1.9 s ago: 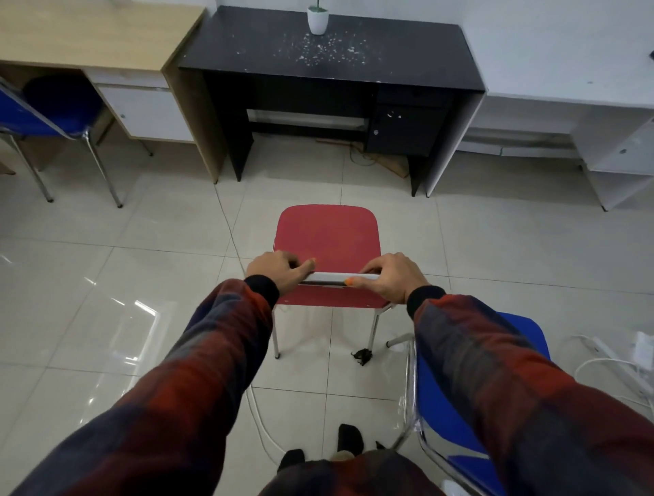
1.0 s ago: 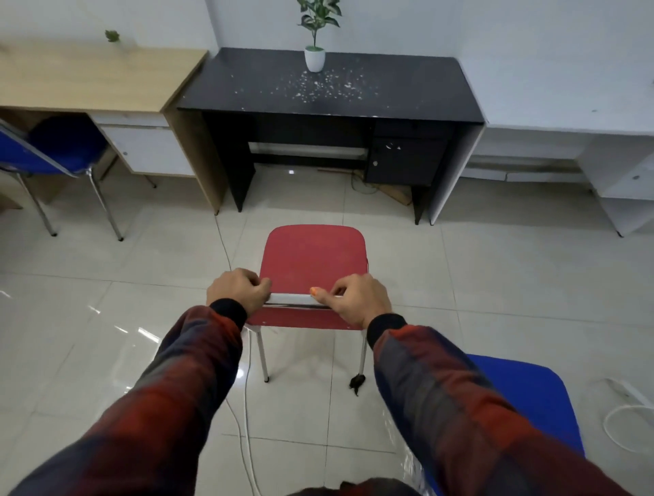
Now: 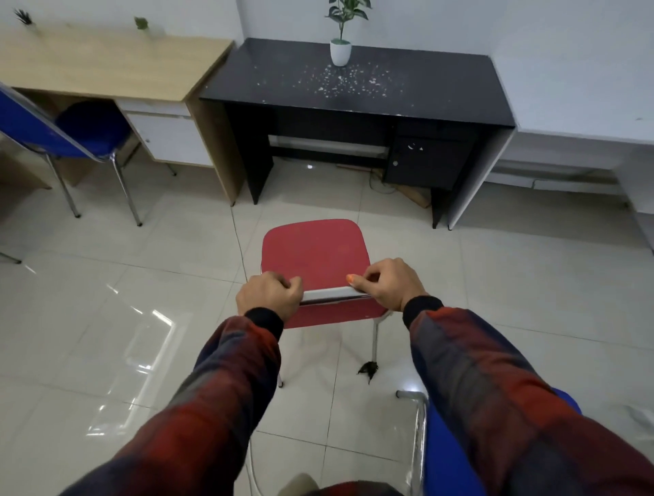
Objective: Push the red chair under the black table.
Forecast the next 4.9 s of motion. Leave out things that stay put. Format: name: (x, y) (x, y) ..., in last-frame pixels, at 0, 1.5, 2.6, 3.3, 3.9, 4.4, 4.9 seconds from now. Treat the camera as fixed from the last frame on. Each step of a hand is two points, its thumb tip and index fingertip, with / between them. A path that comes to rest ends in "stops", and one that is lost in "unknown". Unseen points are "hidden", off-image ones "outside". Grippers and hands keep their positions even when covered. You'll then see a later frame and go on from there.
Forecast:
red chair with metal frame: (318, 272) (265, 239) (318, 186) (289, 161) (252, 142) (268, 132) (295, 123)
left hand: (294, 279)/(285, 298) (265, 263)/(257, 258) (292, 192)/(279, 208) (272, 162)/(262, 180) (237, 139)/(225, 154) (265, 130)/(251, 143) (286, 122)/(274, 137)
right hand: (348, 274)/(363, 290) (282, 259)/(306, 262) (310, 196)/(339, 210) (288, 168)/(316, 185) (241, 143)/(273, 168) (273, 130)/(302, 152) (300, 119)/(324, 140)

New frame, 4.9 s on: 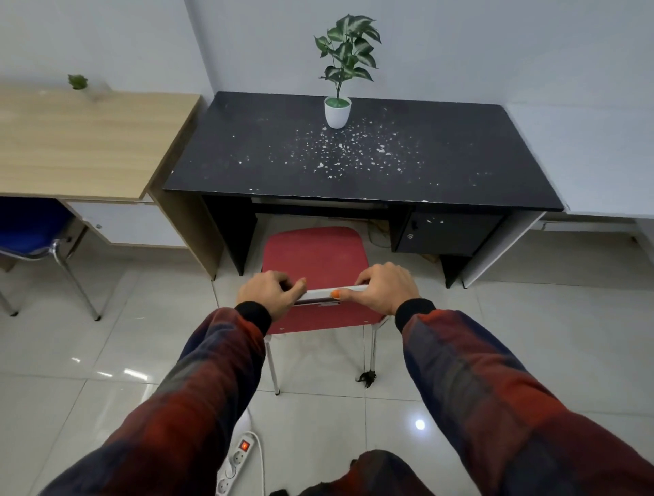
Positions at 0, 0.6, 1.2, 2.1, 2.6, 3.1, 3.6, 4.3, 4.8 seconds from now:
red chair with metal frame: (318, 278) (323, 280) (308, 255) (304, 248) (305, 246) (322, 233) (303, 226) (310, 228) (311, 235)
left hand: (304, 277)/(287, 297) (318, 287)/(302, 305) (286, 245)/(271, 261) (275, 232)/(260, 247) (273, 226)/(260, 239) (306, 199)/(295, 212) (288, 173)/(280, 187) (285, 174)/(284, 184) (276, 179)/(274, 195)
right hand: (332, 290)/(358, 293) (348, 295)/(370, 296) (311, 251)/(337, 261) (293, 240)/(317, 253) (307, 229)/(322, 251) (336, 197)/(350, 216) (319, 174)/(338, 193) (318, 182)/(333, 190) (316, 192)/(329, 202)

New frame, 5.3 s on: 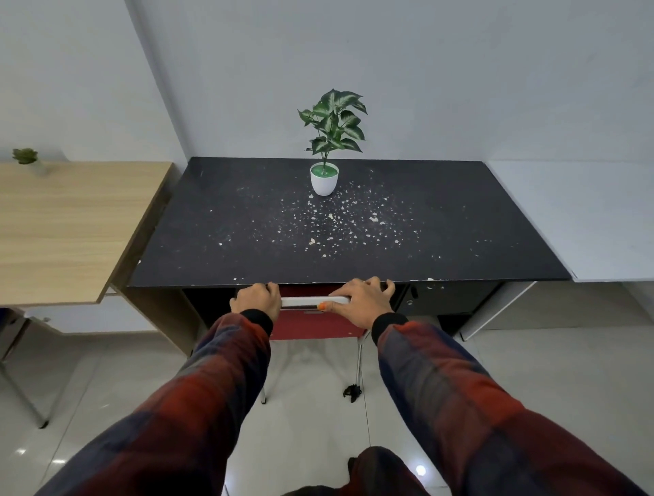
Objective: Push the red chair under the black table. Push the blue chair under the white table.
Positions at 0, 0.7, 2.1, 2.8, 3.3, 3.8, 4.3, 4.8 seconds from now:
left hand: (268, 284)/(265, 301) (274, 368)/(262, 342) outside unknown
right hand: (319, 303)/(329, 301) (305, 385)/(323, 366) outside unknown

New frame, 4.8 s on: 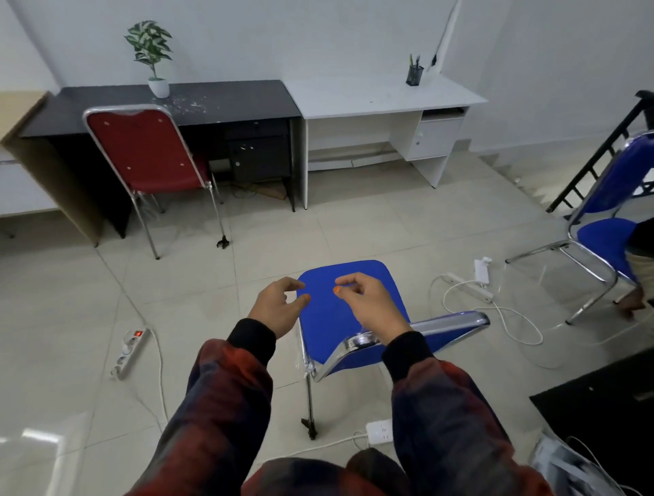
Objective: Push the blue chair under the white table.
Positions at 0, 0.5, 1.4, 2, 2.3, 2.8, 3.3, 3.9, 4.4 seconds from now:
blue chair with metal frame: (358, 322) (350, 314) (348, 313) (347, 302) (341, 298) (335, 286) (334, 277) (341, 270) (344, 260)
left hand: (306, 293)/(303, 284) (373, 321)/(361, 309) (406, 314)/(381, 333) (385, 292)/(375, 313) (363, 283)/(353, 301) (327, 253)/(317, 269) (309, 233)/(298, 247) (318, 222)/(308, 236) (339, 209)/(329, 222)
right hand: (336, 286)/(335, 281) (399, 311)/(400, 308) (432, 318)/(437, 324) (420, 282)/(444, 298) (404, 277)/(424, 292) (370, 256)/(386, 271) (349, 240)/(362, 257) (358, 229)/(369, 246) (376, 214)/(385, 229)

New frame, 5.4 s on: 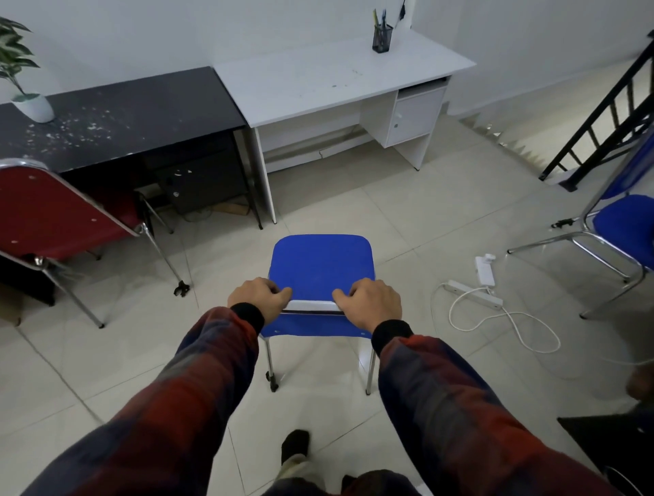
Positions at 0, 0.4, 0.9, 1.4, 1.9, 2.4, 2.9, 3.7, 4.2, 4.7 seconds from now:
blue chair with metal frame: (319, 286) (309, 266) (293, 246) (303, 224) (332, 207) (362, 175) (378, 154) (383, 137) (378, 118) (381, 113)
left hand: (286, 289)/(277, 305) (289, 268)/(278, 282) (270, 240)/(261, 254) (289, 214)/(278, 230) (337, 207)/(327, 223) (350, 171)/(343, 184) (361, 154)/(357, 166) (362, 139)/(359, 150) (354, 119)/(352, 128) (358, 112)/(358, 121)
right hand: (339, 289)/(358, 307) (341, 271)/(356, 288) (314, 248)/(327, 266) (334, 222)/(344, 239) (382, 211)/(386, 220) (393, 172)/(399, 182) (400, 149)/(408, 156) (399, 134)/(407, 142) (387, 116)/(395, 128) (389, 108)/(399, 121)

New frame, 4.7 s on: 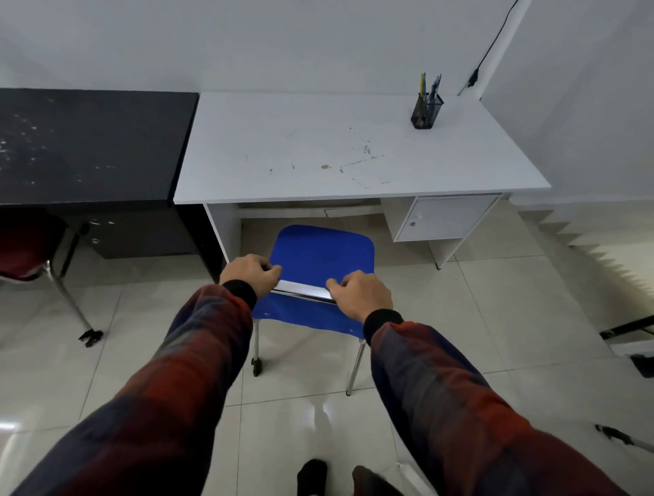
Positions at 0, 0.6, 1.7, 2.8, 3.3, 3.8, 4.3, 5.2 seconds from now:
blue chair with metal frame: (315, 280) (340, 257) (352, 219) (339, 220) (336, 215) (341, 215) (341, 221) (341, 221)
left hand: (275, 268)/(270, 284) (318, 250)/(314, 267) (339, 188)/(334, 204) (320, 193)/(308, 206) (312, 185)/(306, 191) (316, 177)/(313, 186) (321, 188)/(309, 179) (335, 163)/(322, 144)
right hand: (330, 278)/(344, 300) (370, 250)/(381, 269) (382, 182)/(391, 196) (367, 199)/(379, 212) (360, 185)/(369, 196) (373, 174)/(374, 190) (362, 183)/(372, 186) (367, 149)/(372, 146)

